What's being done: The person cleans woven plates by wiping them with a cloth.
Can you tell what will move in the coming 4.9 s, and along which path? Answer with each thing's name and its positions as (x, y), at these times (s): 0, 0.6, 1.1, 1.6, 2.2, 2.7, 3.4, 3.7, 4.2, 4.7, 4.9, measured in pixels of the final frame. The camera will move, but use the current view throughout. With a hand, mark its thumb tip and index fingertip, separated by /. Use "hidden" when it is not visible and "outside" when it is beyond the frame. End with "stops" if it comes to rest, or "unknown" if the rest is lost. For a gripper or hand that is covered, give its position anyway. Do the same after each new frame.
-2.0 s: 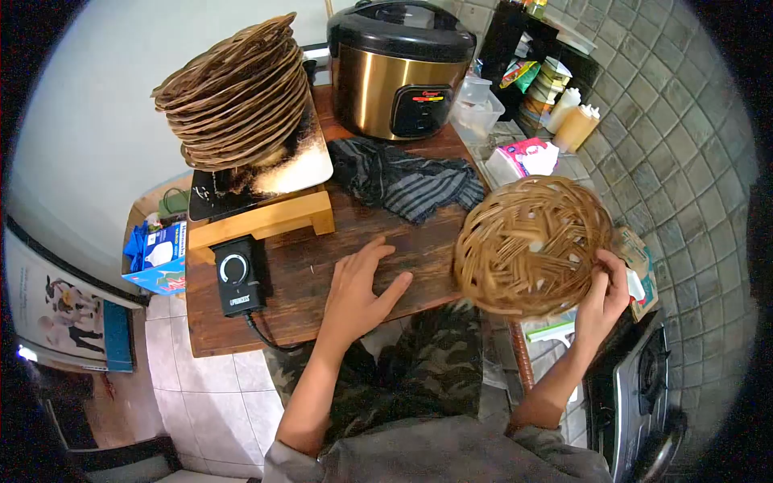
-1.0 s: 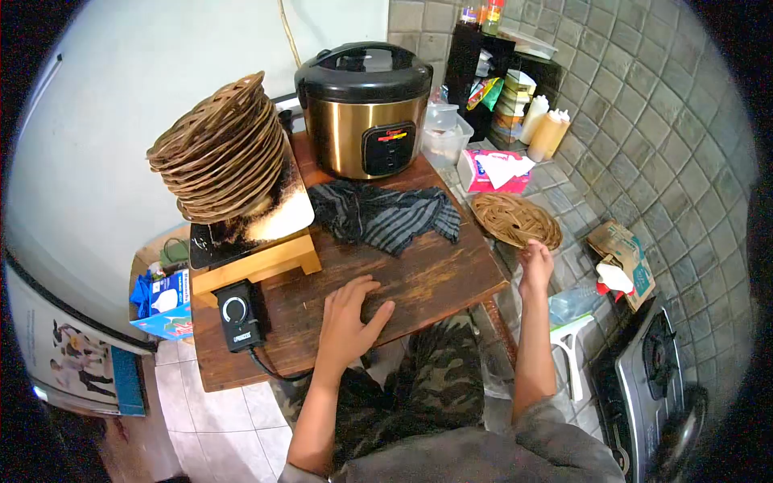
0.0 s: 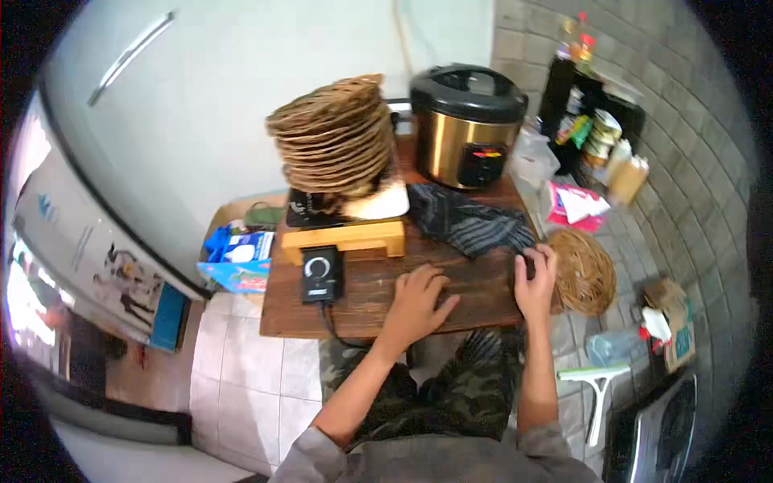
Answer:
round woven rattan plate: (324, 101) (324, 101) (324, 101) (324, 101) (324, 101) (324, 101) (329, 66) (390, 114) (457, 290) (473, 279) (471, 278)
dark striped cloth: (469, 222) (469, 222) (469, 222) (469, 222) (469, 222) (469, 222) (469, 222) (469, 222) (492, 221) (505, 199) (461, 268)
left hand: (454, 298)/(445, 279) (453, 296)/(444, 283) (452, 297)/(443, 284) (450, 296)/(440, 283) (456, 302)/(446, 287) (421, 237)/(415, 215) (296, 101)/(298, 88) (366, 185)/(374, 178) (416, 329)/(422, 330) (415, 308)/(427, 296) (413, 309)/(422, 294)
right hand: (526, 257)/(534, 250) (502, 261)/(510, 255) (503, 262)/(511, 258) (500, 267)/(507, 259) (501, 266)/(509, 259) (479, 243)/(491, 227) (472, 255)/(482, 238) (479, 250)/(482, 242) (536, 205)/(529, 205) (553, 152)/(540, 144) (475, 227)/(475, 220)

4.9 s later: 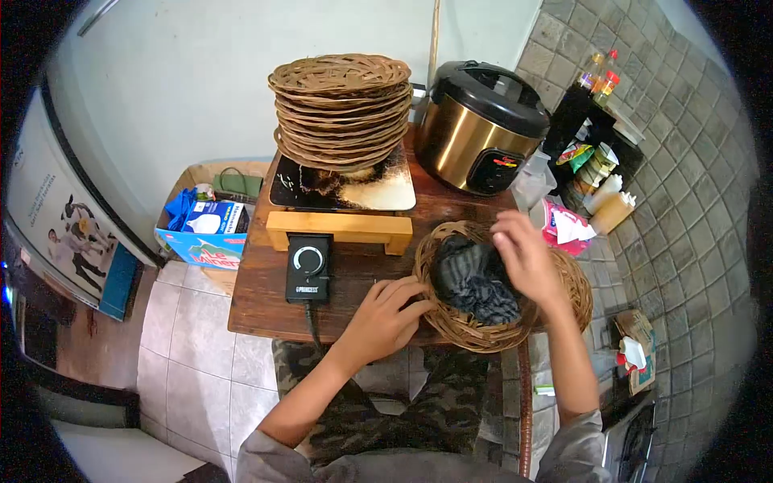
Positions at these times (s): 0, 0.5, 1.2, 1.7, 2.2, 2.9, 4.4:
dark striped cloth: (475, 280) (458, 278) (469, 284) (467, 281) (467, 288) (468, 279) (475, 270)
left hand: (415, 317)/(429, 303) (426, 293)/(410, 257) (427, 297)/(410, 257) (428, 298)/(409, 257) (425, 304)/(409, 260) (422, 306)/(418, 293) (429, 312)/(418, 265)
right hand: (497, 240)/(496, 231) (447, 280)/(453, 248) (438, 276)/(423, 256) (432, 255)/(428, 241) (432, 252)/(430, 238) (435, 309)/(432, 273) (433, 292)/(426, 269)

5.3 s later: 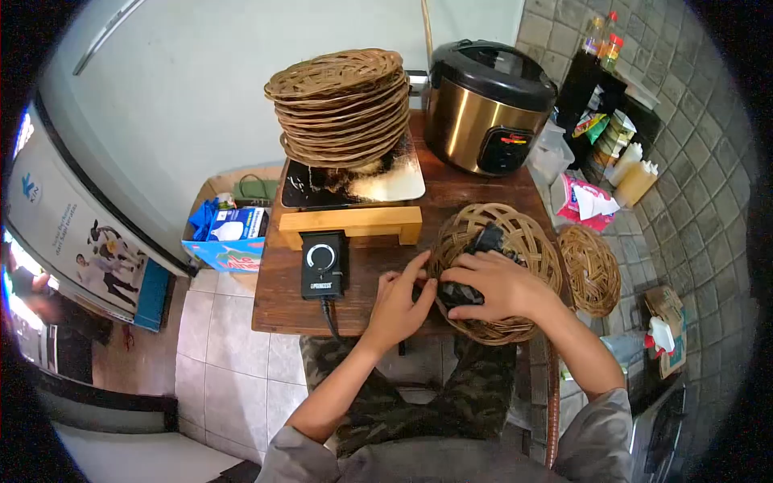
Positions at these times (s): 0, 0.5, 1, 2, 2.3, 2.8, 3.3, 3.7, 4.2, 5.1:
round woven rattan plate: (495, 273) (499, 259) (498, 295) (498, 295) (498, 295) (497, 295) (493, 298) (489, 295) (497, 291) (500, 289)
dark striped cloth: (477, 266) (479, 243) (468, 288) (526, 244) (499, 270) (499, 246) (499, 246) (499, 246) (499, 246) (502, 265)
left hand: (435, 287)/(426, 255) (449, 308)/(436, 282) (446, 294)/(432, 258) (445, 298)/(441, 268) (444, 297)/(441, 272) (442, 296)/(441, 271) (441, 294)/(443, 270) stops
right hand: (455, 310)/(447, 277) (460, 228)/(466, 214) (457, 304)/(450, 284) (530, 195)/(536, 190) (496, 246)/(499, 225) (464, 291)/(462, 282) (462, 292)/(464, 289) (448, 284)/(449, 284) (566, 252)/(572, 248) (481, 264)/(494, 228)

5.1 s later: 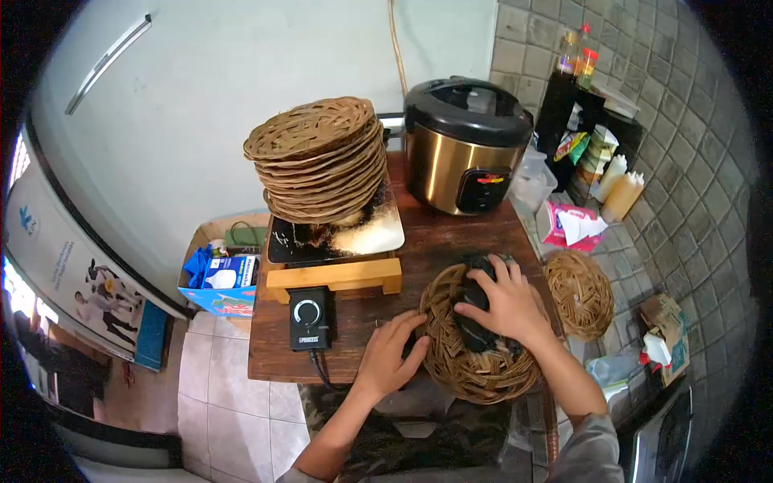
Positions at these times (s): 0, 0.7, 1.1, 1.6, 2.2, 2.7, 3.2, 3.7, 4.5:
dark striped cloth: (487, 304) (459, 302) (463, 302) (484, 302) (544, 259) (488, 299) (452, 305) (460, 303) (454, 291)
left hand: (422, 338)/(421, 316) (419, 338)/(419, 313) (422, 341)/(419, 314) (421, 343)/(419, 316) (443, 368)/(441, 339) (437, 354)/(430, 326) (423, 342)/(406, 301) (429, 343)/(406, 299) (426, 354)/(406, 300)
right hand: (463, 308)/(474, 271) (450, 313)/(428, 294) (459, 297)/(449, 282) (486, 265)/(483, 251) (572, 213)/(568, 197) (473, 292)/(482, 265) (437, 325)/(431, 298) (440, 333)/(420, 318) (444, 322)/(425, 307)

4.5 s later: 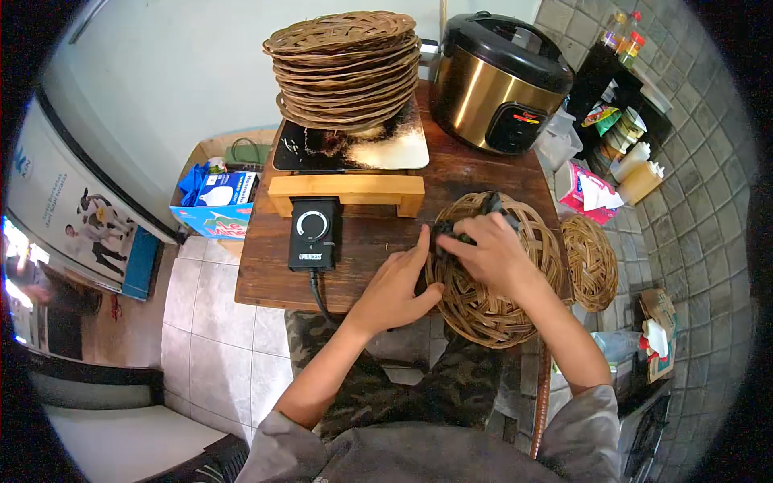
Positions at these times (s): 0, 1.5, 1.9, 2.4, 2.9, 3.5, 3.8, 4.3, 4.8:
round woven rattan plate: (494, 270) (512, 284) (513, 283) (501, 238) (502, 263) stops
dark striped cloth: (473, 227) (596, 210) (515, 269) (511, 206) (507, 231) (511, 235) (508, 232) (504, 233) (497, 240)
left hand: (440, 290)/(425, 225) (459, 328)/(458, 277) (459, 326)/(464, 281) (457, 306)/(454, 251) (452, 298)/(432, 230) (442, 290)/(429, 231) stops
right hand: (462, 256)/(445, 237) (629, 169)/(628, 143) (496, 239)/(497, 217) (459, 228)/(455, 203) (457, 282)/(449, 266) (464, 231)/(459, 214) (459, 269)/(449, 256) (463, 255)/(450, 244) (474, 221)/(472, 205)

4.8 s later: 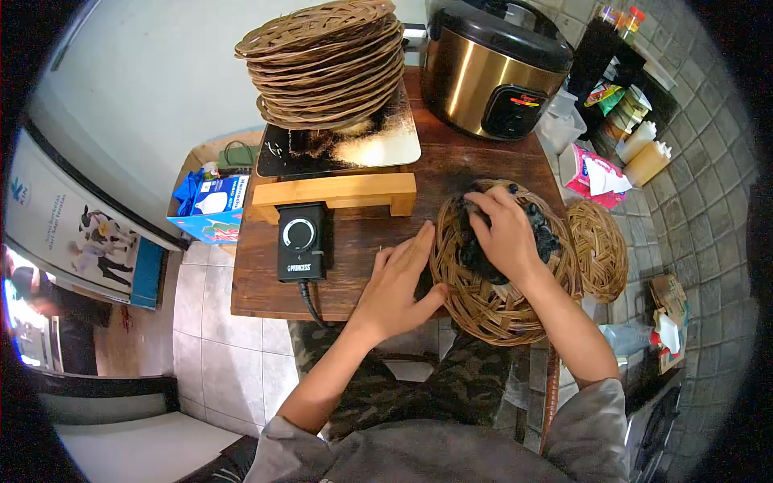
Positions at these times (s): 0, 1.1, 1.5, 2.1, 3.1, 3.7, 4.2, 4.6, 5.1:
round woven rattan plate: (504, 263) (506, 265) (504, 269) (508, 291) (503, 283) (504, 292) (501, 289) (507, 284) (505, 269)
dark striped cloth: (498, 237) (495, 242) (495, 247) (499, 258) (481, 253) (496, 265) (572, 240) (516, 285) (518, 256)
left hand: (441, 289)/(426, 226) (444, 292)/(423, 227) (449, 289)/(424, 233) (433, 278)/(431, 237) (430, 279)/(430, 232) (429, 282)/(433, 236) (440, 282)/(437, 256) (438, 272)/(428, 245) (436, 272)/(432, 232)
right hand: (472, 217)/(469, 199) (469, 225)/(469, 207) (472, 235)/(462, 212) (461, 305)/(452, 299) (471, 212)/(472, 199) (467, 292)/(460, 281) (584, 205)/(586, 193) (488, 263)/(486, 251) (471, 223)/(467, 212)

